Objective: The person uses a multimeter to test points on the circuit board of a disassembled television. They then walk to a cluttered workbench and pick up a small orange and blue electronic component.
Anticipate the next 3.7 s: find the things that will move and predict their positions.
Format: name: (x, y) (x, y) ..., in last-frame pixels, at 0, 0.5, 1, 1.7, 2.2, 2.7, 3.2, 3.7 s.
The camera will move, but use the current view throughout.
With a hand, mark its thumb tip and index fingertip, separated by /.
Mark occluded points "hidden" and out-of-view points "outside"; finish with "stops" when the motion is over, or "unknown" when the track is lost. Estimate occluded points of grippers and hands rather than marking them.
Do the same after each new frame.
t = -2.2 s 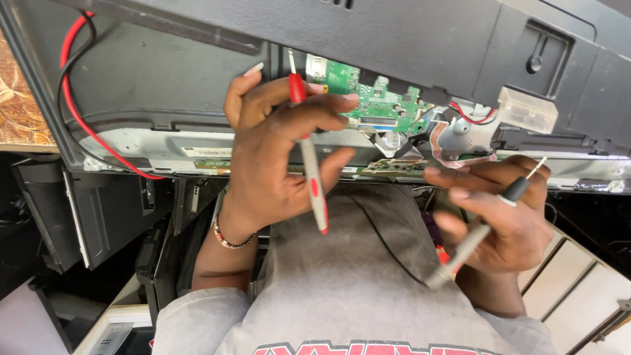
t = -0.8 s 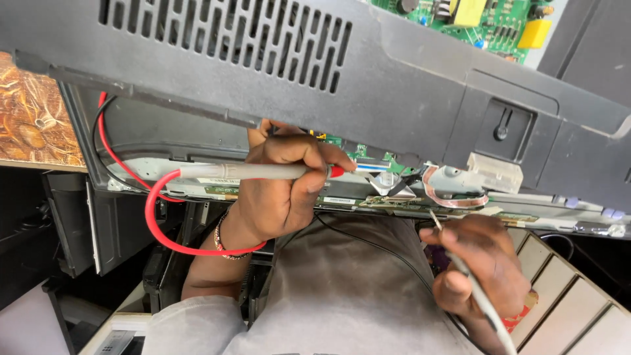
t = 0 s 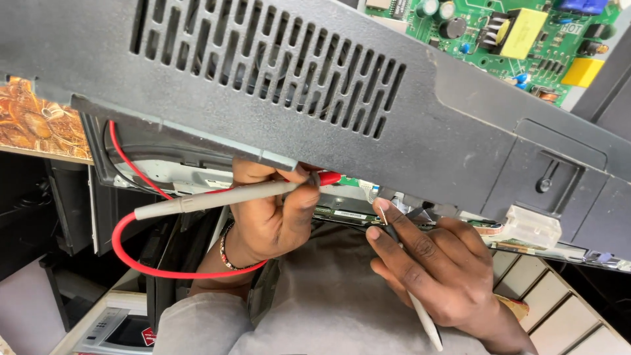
grey multimeter probe with red lead: (240, 194) (243, 200) (252, 203) (283, 210) (291, 208) (292, 213) stops
grey multimeter probe with black lead: (414, 294) (410, 285) (421, 294) (467, 316) (485, 304) (478, 297) (478, 298) (494, 310)
left hand: (305, 193)/(295, 174) (301, 189)/(318, 167) (315, 186)/(313, 164) (352, 201)/(357, 183) (348, 201)/(358, 185) (350, 204)/(356, 187) (356, 204)/(357, 187) (363, 201)/(356, 184)
right hand: (373, 260)/(375, 230) (373, 247)/(377, 223) (391, 266)/(392, 243) (419, 287)/(435, 262) (441, 280)/(440, 247) (433, 272)/(433, 240) (433, 271)/(434, 239) (444, 274)/(445, 245)

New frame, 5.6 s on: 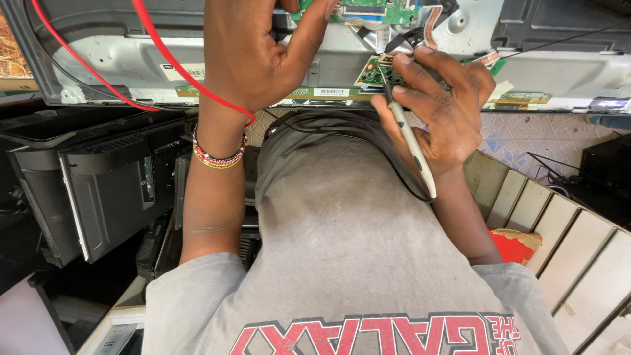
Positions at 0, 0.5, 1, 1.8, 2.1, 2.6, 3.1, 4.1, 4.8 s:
grey multimeter probe with red lead: hidden outside outside outside outside outside outside (302, 6) outside
grey multimeter probe with black lead: (408, 138) (410, 135) (412, 136) (412, 134) (413, 133) (420, 130) (428, 132) (436, 128) (447, 141)
right hand: (373, 92)/(399, 94) (375, 89)/(397, 92) (376, 89)/(398, 94) (378, 88)/(400, 90) (377, 87)/(400, 88) (380, 86)/(404, 83) (380, 95)/(407, 86) (383, 100)/(414, 88) (406, 93)/(433, 95)

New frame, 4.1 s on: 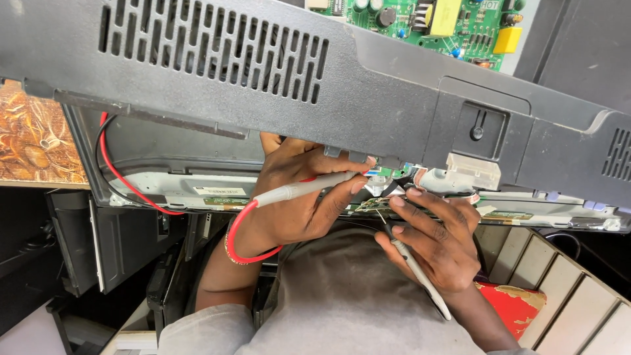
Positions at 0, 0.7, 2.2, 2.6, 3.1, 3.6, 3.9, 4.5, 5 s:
grey multimeter probe with black lead: (417, 270) (427, 280) (421, 271) stops
left hand: (356, 178)/(368, 164) (359, 199)/(367, 175) (364, 218)/(368, 192) stops
right hand: (375, 232)/(399, 233) (393, 232)/(415, 241) (394, 221)/(411, 239) stops

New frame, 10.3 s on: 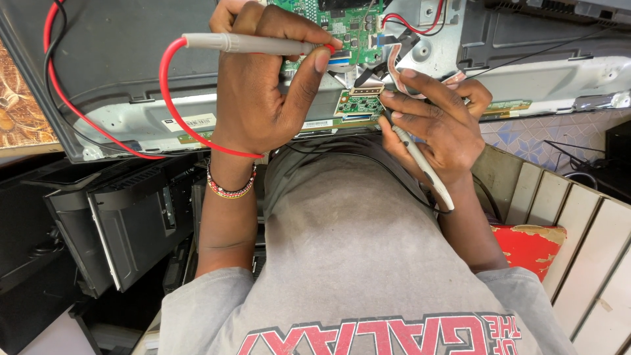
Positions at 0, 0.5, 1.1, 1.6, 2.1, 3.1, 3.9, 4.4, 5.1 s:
grey multimeter probe with red lead: (257, 44) (259, 44) (265, 68) (266, 89) (265, 85) (276, 43) (279, 46) (273, 44) (256, 41)
grey multimeter probe with black lead: (419, 157) (422, 158) (423, 147) (424, 145) (425, 141) (419, 154) (421, 154) stops
left hand: (324, 51)/(332, 45) (326, 51)/(333, 43) (323, 46)/(330, 32) (326, 62)/(313, 80) (325, 60)/(324, 67) (317, 49)/(326, 48) stops
right hand: (377, 116)/(397, 123) (379, 115)/(398, 121) (383, 113)/(398, 112) (385, 116)/(400, 108) (385, 113)/(398, 107) (379, 114)/(397, 121) stops

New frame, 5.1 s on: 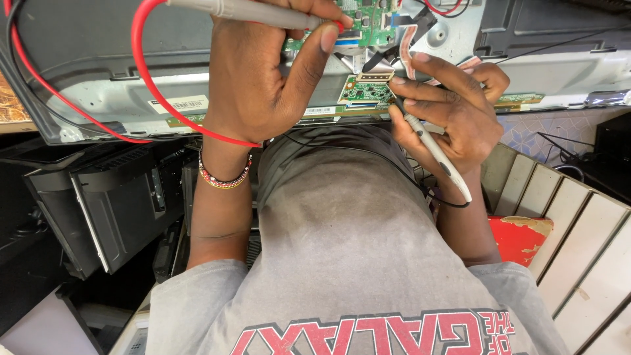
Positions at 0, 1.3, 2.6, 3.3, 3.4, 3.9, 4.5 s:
grey multimeter probe with red lead: (256, 12) (269, 2) (270, 3) stops
grey multimeter probe with black lead: (433, 146) (448, 166) (453, 171) (451, 157) stops
left hand: (329, 27)/(338, 20) (340, 29)/(343, 9) (339, 30)/(342, 10) (349, 26)/(347, 11) (348, 25)/(345, 10) stops
right hand: (388, 99)/(405, 112) (398, 111)/(412, 119) (401, 113)/(412, 119) (400, 102)/(411, 106) stops

